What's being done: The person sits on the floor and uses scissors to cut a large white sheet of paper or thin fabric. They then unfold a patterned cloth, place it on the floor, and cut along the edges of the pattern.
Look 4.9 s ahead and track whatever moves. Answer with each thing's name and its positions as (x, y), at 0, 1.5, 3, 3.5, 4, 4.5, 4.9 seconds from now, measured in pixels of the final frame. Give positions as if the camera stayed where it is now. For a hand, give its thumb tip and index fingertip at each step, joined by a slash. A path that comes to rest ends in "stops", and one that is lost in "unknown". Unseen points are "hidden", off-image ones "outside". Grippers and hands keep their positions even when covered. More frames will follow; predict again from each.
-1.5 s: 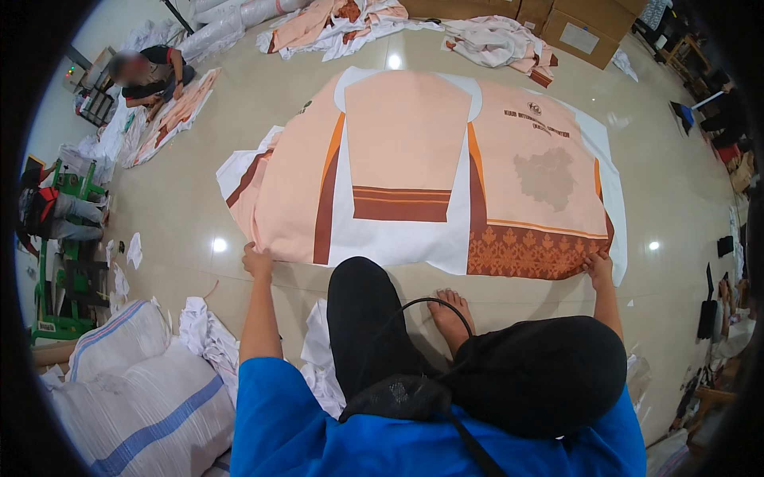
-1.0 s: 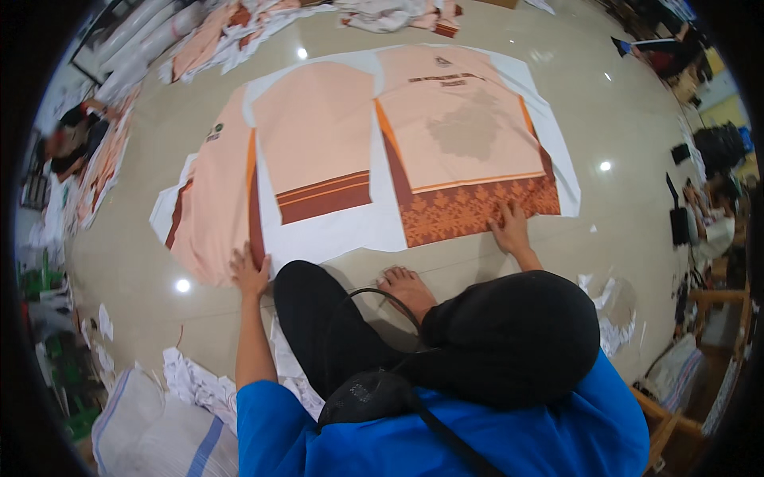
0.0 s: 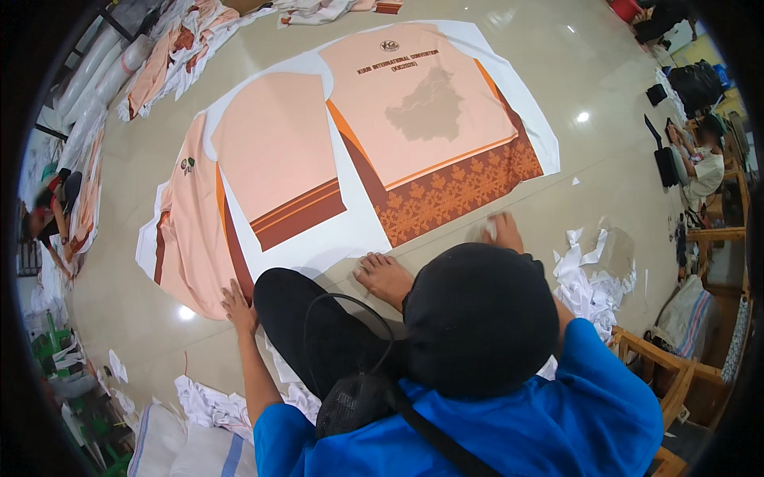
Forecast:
black scissors: hidden (495, 324) (412, 283) (408, 279) stops
left hand: (258, 293)/(231, 279) (376, 255)/(373, 248) (374, 250)/(371, 246) (358, 237)/(341, 206) (365, 258)/(335, 211) stops
right hand: (485, 232)/(490, 219) (494, 349)/(506, 336) (410, 298)/(417, 311) stops

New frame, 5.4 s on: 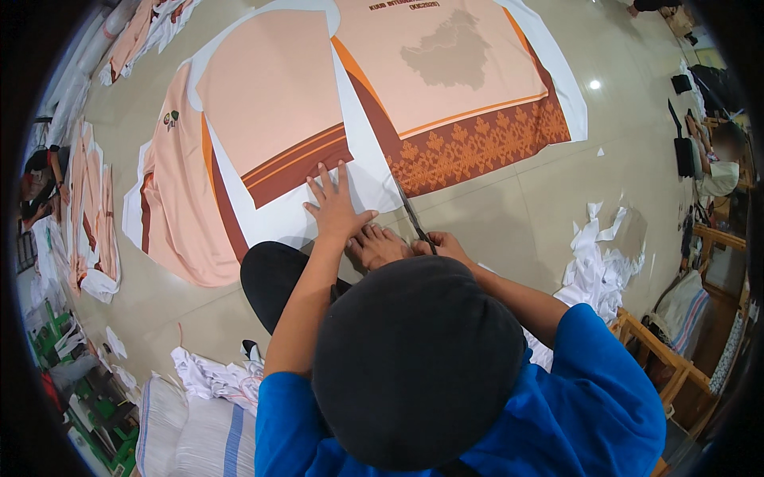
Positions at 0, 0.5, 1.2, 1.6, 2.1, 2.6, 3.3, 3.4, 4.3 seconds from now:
black scissors: (414, 219) (415, 220) (409, 212) (406, 205) (404, 200) (402, 193) (397, 183) (397, 184) (392, 170)
right hand: (415, 244)/(417, 253) (413, 245)/(417, 254) (407, 234)/(415, 247) (406, 230)/(415, 247) (402, 220)/(413, 235) (396, 209)/(405, 221) (392, 198)/(401, 211) (391, 198)/(400, 211) (385, 184)/(394, 194)

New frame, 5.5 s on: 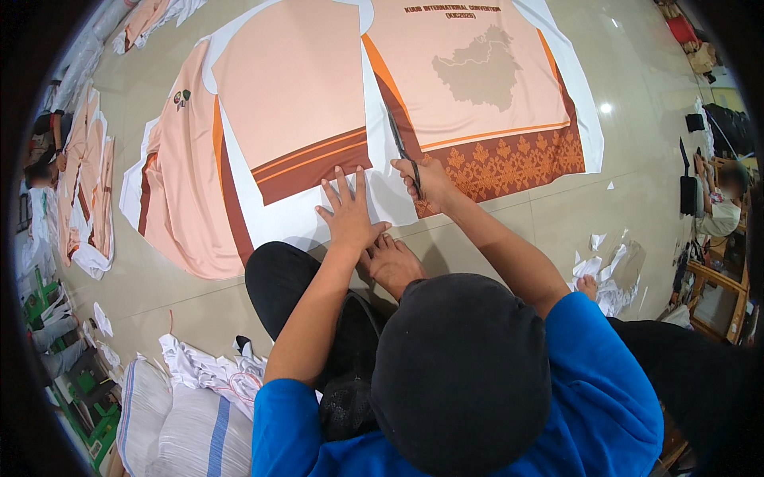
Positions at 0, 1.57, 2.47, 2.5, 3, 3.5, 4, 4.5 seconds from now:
black scissors: (403, 153) (395, 122) (390, 113) (390, 111) (386, 97) (383, 88) (382, 82) (379, 75)
right hand: (393, 164)/(403, 176) (386, 135)/(399, 147) (383, 124)/(394, 134) (382, 122)/(393, 133) (377, 109)/(390, 117) (374, 102)/(386, 109) (370, 95)/(383, 101) (368, 86)/(380, 93)

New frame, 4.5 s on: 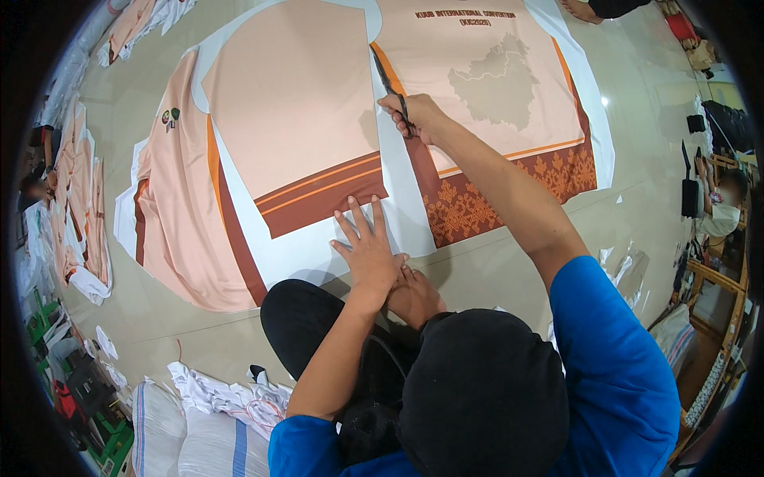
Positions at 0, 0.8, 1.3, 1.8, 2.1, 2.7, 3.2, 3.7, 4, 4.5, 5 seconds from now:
black scissors: (390, 91) (387, 85) (385, 85) (378, 79) (376, 76) (377, 78) (374, 69) (374, 60) (373, 60) (374, 49) (371, 44)
right hand: (378, 102)/(392, 110) (375, 96)/(389, 104) (373, 97)/(385, 103) (366, 90)/(376, 98) (362, 88)/(371, 97) (364, 91)/(372, 97) (360, 82)/(369, 90) (359, 71)/(369, 78) (360, 72)/(369, 78) (359, 60)/(370, 66) (357, 55)/(365, 60)

